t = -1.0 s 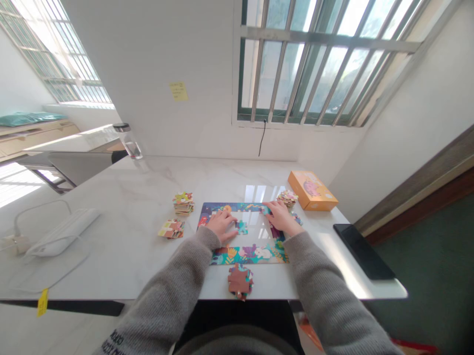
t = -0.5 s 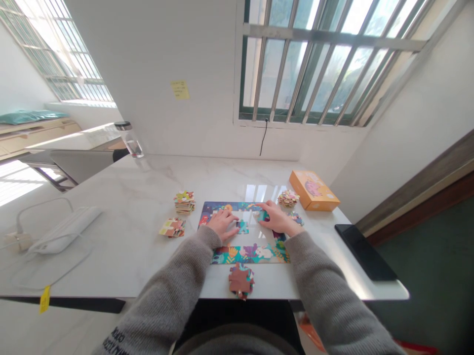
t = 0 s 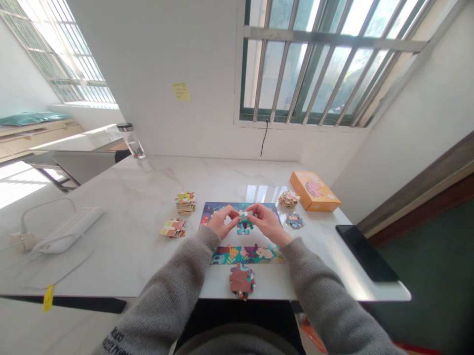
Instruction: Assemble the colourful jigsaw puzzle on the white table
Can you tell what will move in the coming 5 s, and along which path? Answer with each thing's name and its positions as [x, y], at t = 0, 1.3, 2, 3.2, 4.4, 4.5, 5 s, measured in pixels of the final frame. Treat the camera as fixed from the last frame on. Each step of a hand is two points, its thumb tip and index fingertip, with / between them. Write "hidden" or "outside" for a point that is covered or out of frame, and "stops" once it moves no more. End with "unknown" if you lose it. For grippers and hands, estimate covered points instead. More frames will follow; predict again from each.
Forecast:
teal puzzle piece with light streaks: [243, 216] [242, 218] [247, 218] [262, 237] [269, 241] stops
left hand: [239, 218]/[238, 216] [237, 214]/[236, 209] [243, 229]/[242, 223] [266, 246]/[266, 238] [264, 248]/[269, 244] [263, 246]/[270, 237] [243, 225]/[246, 220]
right hand: [247, 215]/[247, 212] [243, 223]/[241, 211] [286, 203]/[282, 201] [282, 224]/[276, 224] [281, 248]/[274, 240] [284, 244]/[278, 234] [300, 221]/[295, 221]

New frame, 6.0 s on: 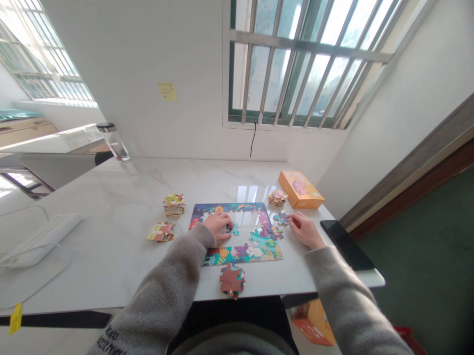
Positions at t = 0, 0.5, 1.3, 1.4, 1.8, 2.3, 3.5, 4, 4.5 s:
dark blue and orange puzzle piece: [278, 232] [280, 230] [254, 222] [245, 220] [231, 216] stops
dark teal multicoloured puzzle piece: [282, 219] [282, 218] [282, 218] [282, 218] [282, 218] [282, 218] [283, 217] [263, 216] [231, 218]
left hand: [228, 235]/[230, 229] [229, 236]/[231, 229] [221, 227]/[224, 222] [223, 225]/[227, 218] [225, 225]/[230, 218] [226, 227]/[230, 221] [226, 227]/[229, 222] [229, 223]/[234, 221] [231, 225]/[231, 214]
right hand: [289, 220]/[284, 220] [279, 237]/[280, 229] [258, 221]/[257, 219] [249, 219]/[247, 218] [235, 214]/[232, 212] [234, 218]/[230, 215] [278, 221]/[281, 214] [266, 214]/[268, 215] [237, 217]/[236, 213]

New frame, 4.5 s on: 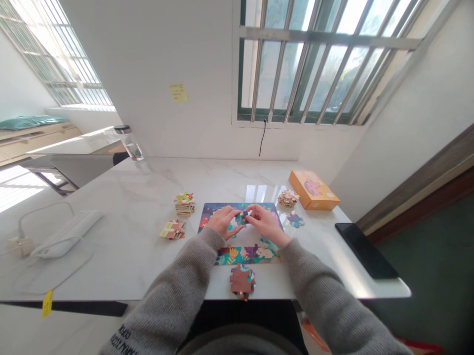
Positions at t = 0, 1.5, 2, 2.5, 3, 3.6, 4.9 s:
teal patterned puzzle piece: hidden hidden hidden hidden [230, 231] [239, 226] hidden
dark teal multicoloured puzzle piece: [241, 218] [251, 214] stops
left hand: [241, 224]/[241, 214] [239, 229]/[243, 216] [238, 231]/[242, 222] [238, 233]/[242, 222] [226, 233]/[234, 221] [229, 234]/[232, 226] [241, 230]/[245, 222]
right hand: [247, 217]/[246, 212] [256, 220]/[253, 212] [255, 219]/[251, 215] [256, 218]/[251, 217] [253, 223]/[247, 218] [253, 220]/[246, 214] [267, 220]/[263, 215]

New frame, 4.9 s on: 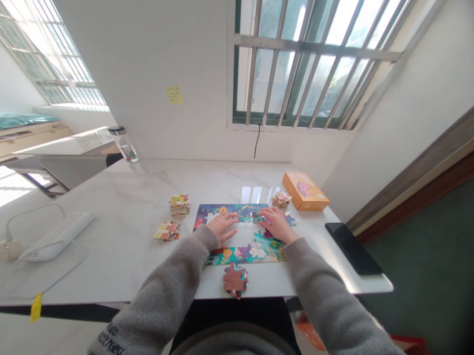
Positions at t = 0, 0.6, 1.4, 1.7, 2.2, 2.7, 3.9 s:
teal patterned puzzle piece: hidden [253, 217] [245, 226] stops
left hand: [235, 231]/[239, 223] [247, 229]/[252, 221] [237, 223]/[241, 224] [237, 223]/[241, 222] [233, 221]/[240, 223] [236, 224]/[242, 224] [239, 227]/[242, 224]
right hand: [260, 221]/[256, 216] [259, 220]/[254, 216] [249, 231]/[246, 226] [250, 231]/[247, 226] [251, 231]/[247, 228] [252, 230]/[244, 227] [286, 223]/[286, 213]

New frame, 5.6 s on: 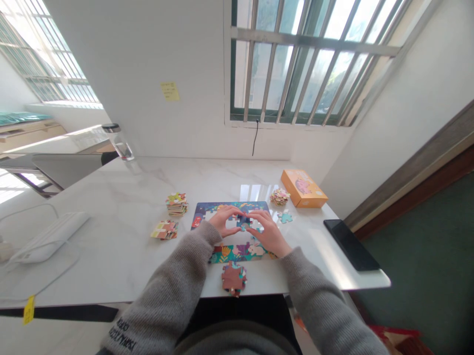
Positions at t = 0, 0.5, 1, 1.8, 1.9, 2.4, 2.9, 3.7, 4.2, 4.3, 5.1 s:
blue puzzle piece: [244, 221] [236, 225] stops
light turquoise puzzle piece: [286, 217] [286, 217] [286, 217] [286, 217] [286, 217] [285, 217] [285, 216] [250, 220] [244, 224] [245, 227] [245, 231]
left hand: [240, 228]/[243, 217] [223, 223]/[229, 224] [224, 225]/[230, 223] [232, 230]/[235, 225] [232, 230]/[234, 225] [232, 229]/[233, 227] [232, 229]/[234, 226] [237, 231]/[240, 218] [239, 234]/[238, 225] [241, 239]/[240, 231] [237, 228]/[242, 230]
right hand: [247, 228]/[245, 217] [241, 231]/[238, 225] [237, 230]/[233, 226] [241, 230]/[234, 227] [245, 227]/[237, 225] [283, 216]/[281, 213] [283, 220]/[287, 214] [256, 220]/[250, 214] [253, 216]/[249, 215] [258, 215]/[253, 215] [251, 243]/[247, 238]

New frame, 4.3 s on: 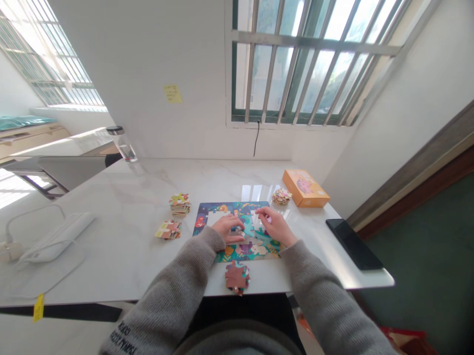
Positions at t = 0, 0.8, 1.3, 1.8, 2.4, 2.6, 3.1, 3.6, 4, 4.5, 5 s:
reddish-brown puzzle piece: [237, 276] [237, 276] [237, 276] [237, 276] [237, 276] [237, 276] [235, 277] [223, 240] [218, 218] [225, 224] [230, 230]
left hand: [244, 239]/[242, 230] [240, 228]/[244, 230] [236, 230]/[243, 233] [241, 234]/[246, 235] [245, 242]/[250, 242] [242, 246]/[244, 245] [227, 291]/[233, 274] [215, 250]/[218, 244] [215, 225]/[215, 220] [219, 232]/[219, 227] [223, 238]/[223, 234]
right hand: [261, 215]/[256, 215] [254, 243]/[250, 237] [254, 244]/[248, 239] [261, 236]/[253, 237] [266, 242]/[256, 247] [265, 242]/[256, 247] [263, 243]/[256, 247] [262, 243]/[255, 245] [262, 243]/[255, 244] [255, 230]/[246, 229] [231, 221]/[226, 212]

